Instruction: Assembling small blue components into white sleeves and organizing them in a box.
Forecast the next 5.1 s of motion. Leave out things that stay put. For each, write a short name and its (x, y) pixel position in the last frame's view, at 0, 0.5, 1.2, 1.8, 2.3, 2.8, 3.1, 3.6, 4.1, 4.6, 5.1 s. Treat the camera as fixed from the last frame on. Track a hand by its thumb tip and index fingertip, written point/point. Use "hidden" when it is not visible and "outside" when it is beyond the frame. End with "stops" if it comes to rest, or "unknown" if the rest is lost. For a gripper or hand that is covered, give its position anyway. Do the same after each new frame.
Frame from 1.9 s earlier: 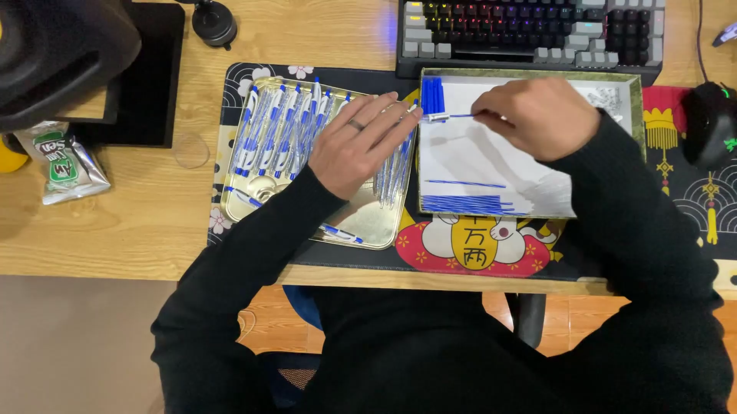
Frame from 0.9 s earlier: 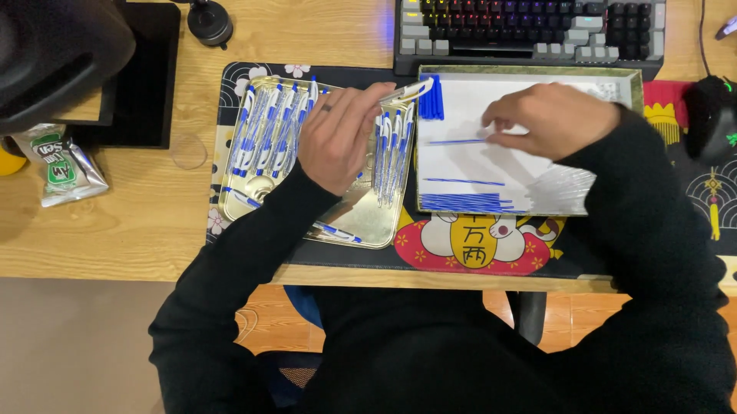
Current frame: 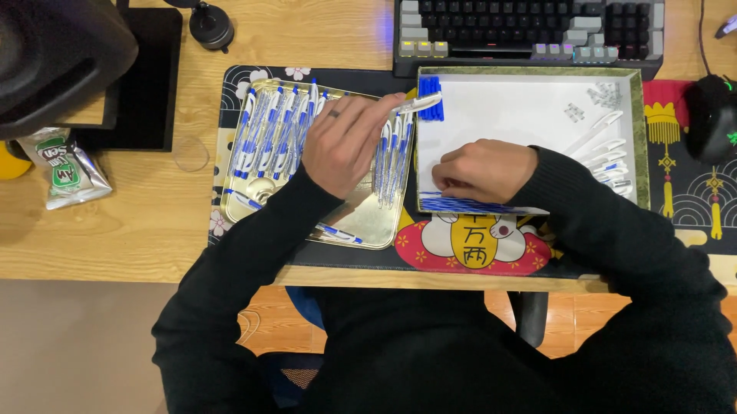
clear pen barrel with white clip: (403, 108) (418, 133) (414, 151) (423, 139) (418, 128) (427, 142) (429, 148) (580, 151) (552, 167) (569, 163) hidden
left hand: (383, 118)/(400, 97) (394, 140)/(419, 131) (410, 152)/(419, 154) (396, 135)/(424, 131) (384, 128)/(417, 122) (403, 141)/(425, 129) (411, 156)/(428, 134) (403, 147)/(419, 123) (402, 149)/(418, 134) stops
right hand: (443, 194)/(448, 190) (450, 143)/(452, 132) (443, 158)/(448, 152) (558, 73)/(552, 69) (619, 74)/(624, 67) (473, 147)/(460, 114) (463, 153)/(450, 146) (609, 190)/(587, 170) (583, 182)/(576, 162) (605, 180)/(598, 173) (605, 184)/(587, 174)

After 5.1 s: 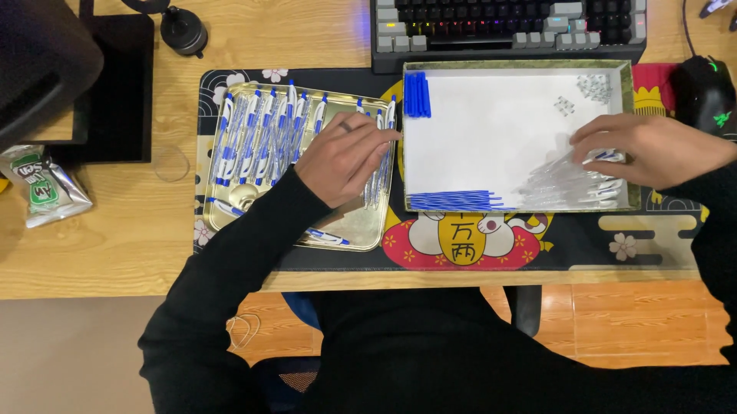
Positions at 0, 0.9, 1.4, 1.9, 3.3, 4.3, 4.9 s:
left hand: (382, 149)/(397, 136) (389, 153)/(398, 145) (389, 154)/(399, 146) (390, 155)/(399, 148) (396, 158)/(399, 150) (393, 157)/(396, 149) (386, 150)/(385, 144)
right hand: (592, 172)/(574, 163) (590, 181)/(577, 162) (592, 188)/(576, 171) (581, 175)/(582, 167) (572, 102)/(577, 103) (525, 130)/(526, 119) (415, 150)/(427, 153)

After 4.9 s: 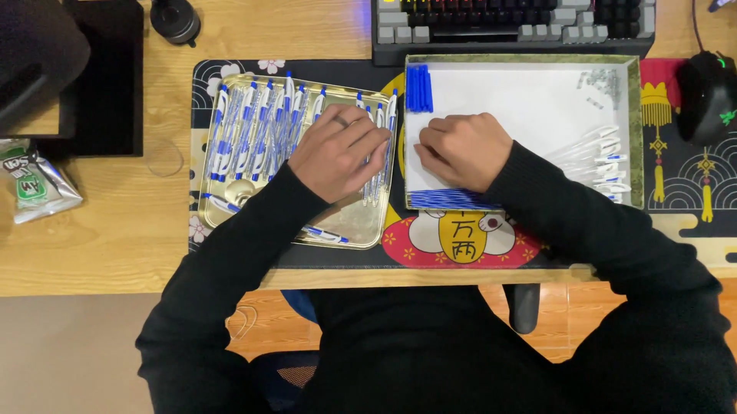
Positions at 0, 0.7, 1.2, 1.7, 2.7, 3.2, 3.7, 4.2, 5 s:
clear pen with white clip: hidden hidden hidden hidden hidden (355, 147) (358, 142) (357, 137) (398, 99)
left hand: (387, 145)/(386, 139) (384, 142)/(387, 137) (386, 140)/(390, 137) (384, 143)/(388, 138) (374, 134)/(367, 136) (373, 134)/(354, 147) (369, 135)/(364, 120) (350, 150)/(354, 119) (396, 110)/(408, 83)
right hand: (416, 145)/(428, 148) (605, 87)/(609, 82) (589, 115)/(596, 114) (614, 65)/(640, 74) (445, 136)/(464, 140) (439, 135)/(458, 142) (436, 137)/(454, 146) (427, 131)/(446, 141) (403, 154)/(412, 158)

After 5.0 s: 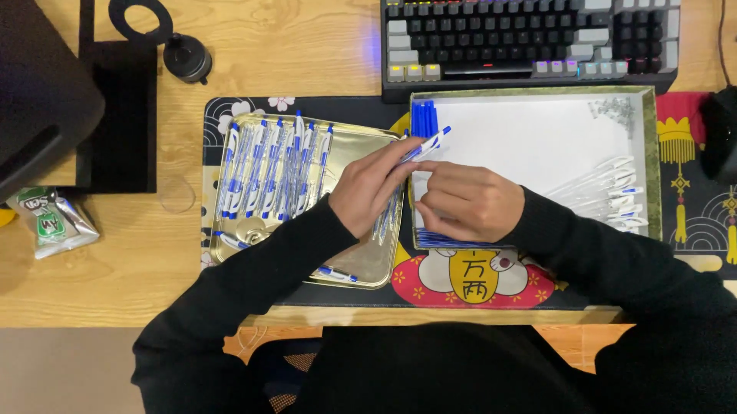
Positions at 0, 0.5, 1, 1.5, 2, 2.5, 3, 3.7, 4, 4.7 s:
clear pen with white clip: (412, 155) (409, 164) (410, 163) (412, 161) (421, 185) (397, 164) (404, 171) (412, 178) (410, 171) (411, 178)
blue pen plunger: hidden hidden hidden hidden hidden (496, 81) (450, 128) (441, 128) stops
left hand: (410, 165)/(423, 139) (404, 179)/(418, 145) (403, 181)/(414, 136) (391, 177)/(413, 144) (397, 190)/(428, 164) (386, 179)/(404, 147) (389, 180)/(417, 145) (399, 190)/(426, 157) (391, 176)/(420, 156) (402, 179)/(420, 174)
right hand: (416, 209)/(425, 211) (423, 215)/(430, 219) (414, 224)/(431, 223) (431, 174)/(448, 208) (454, 148)/(470, 199) (511, 95)/(496, 76) (469, 148)/(459, 126) (447, 170)/(440, 142) (449, 162)/(444, 139) (437, 191)/(438, 181)

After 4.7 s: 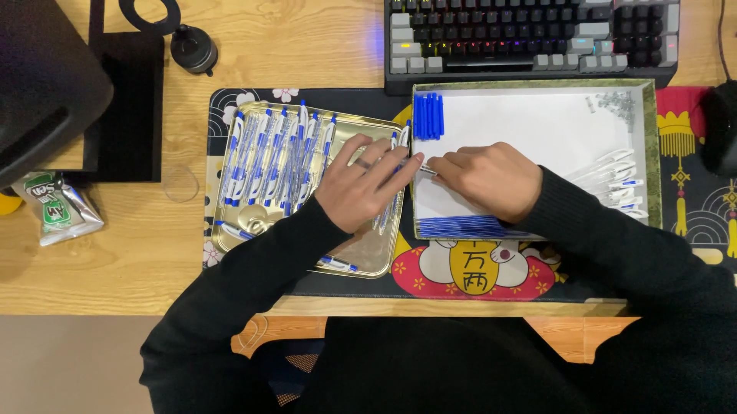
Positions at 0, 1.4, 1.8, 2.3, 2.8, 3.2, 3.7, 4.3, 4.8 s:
clear pen with white clip: (410, 166) (397, 142) (398, 142) (401, 144) (414, 160) (412, 156) (421, 159) stops
thin blue ink refill: hidden (457, 180) (441, 198) (459, 203) stops
left hand: (401, 166)/(419, 160) (380, 152)/(403, 126) (382, 152)/(403, 128) (385, 154)/(408, 131) (394, 164)/(422, 148) (381, 159)/(415, 144) (394, 163)/(421, 147) stops
right hand: (436, 179)/(436, 169) (464, 182)/(456, 176) (445, 200)/(447, 197) (453, 165)/(450, 144) (446, 162)/(426, 146) (526, 174)/(523, 156) (603, 153)/(601, 139) (633, 97)/(632, 88) (630, 91)/(644, 88)

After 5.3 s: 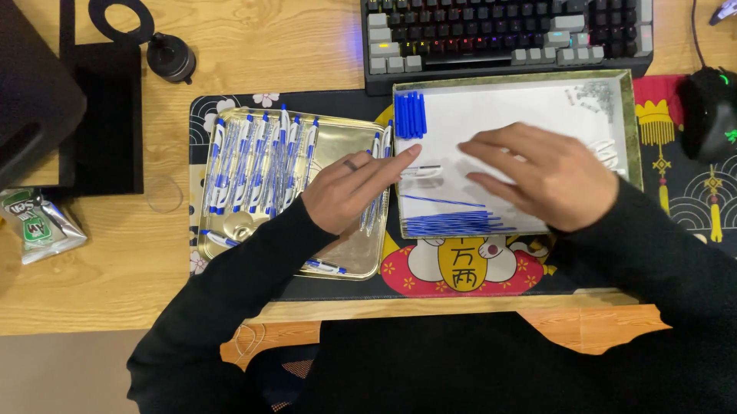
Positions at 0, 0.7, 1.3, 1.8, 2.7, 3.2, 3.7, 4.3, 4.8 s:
clear pen with white clip: (408, 174) (515, 169) (563, 172) (560, 173) hidden hidden hidden hidden hidden
clear pen with white clip: hidden hidden hidden hidden hidden hidden (369, 175) (349, 189) (347, 177)
left hand: (384, 169)/(410, 152) (392, 177)/(408, 153) (382, 178)/(409, 154) (384, 181)/(408, 155) (381, 182)/(407, 163) (379, 182)/(408, 166) (367, 189)/(391, 178) (338, 231)/(324, 214) (330, 206)/(319, 202)
right hand: (474, 181)/(465, 153) (565, 174)/(550, 137) (610, 201)/(593, 182) (594, 189)/(594, 175) (576, 173)/(577, 154) (596, 146)/(603, 140) (579, 125)/(578, 114) (438, 193)/(446, 189) (426, 218)/(436, 215)

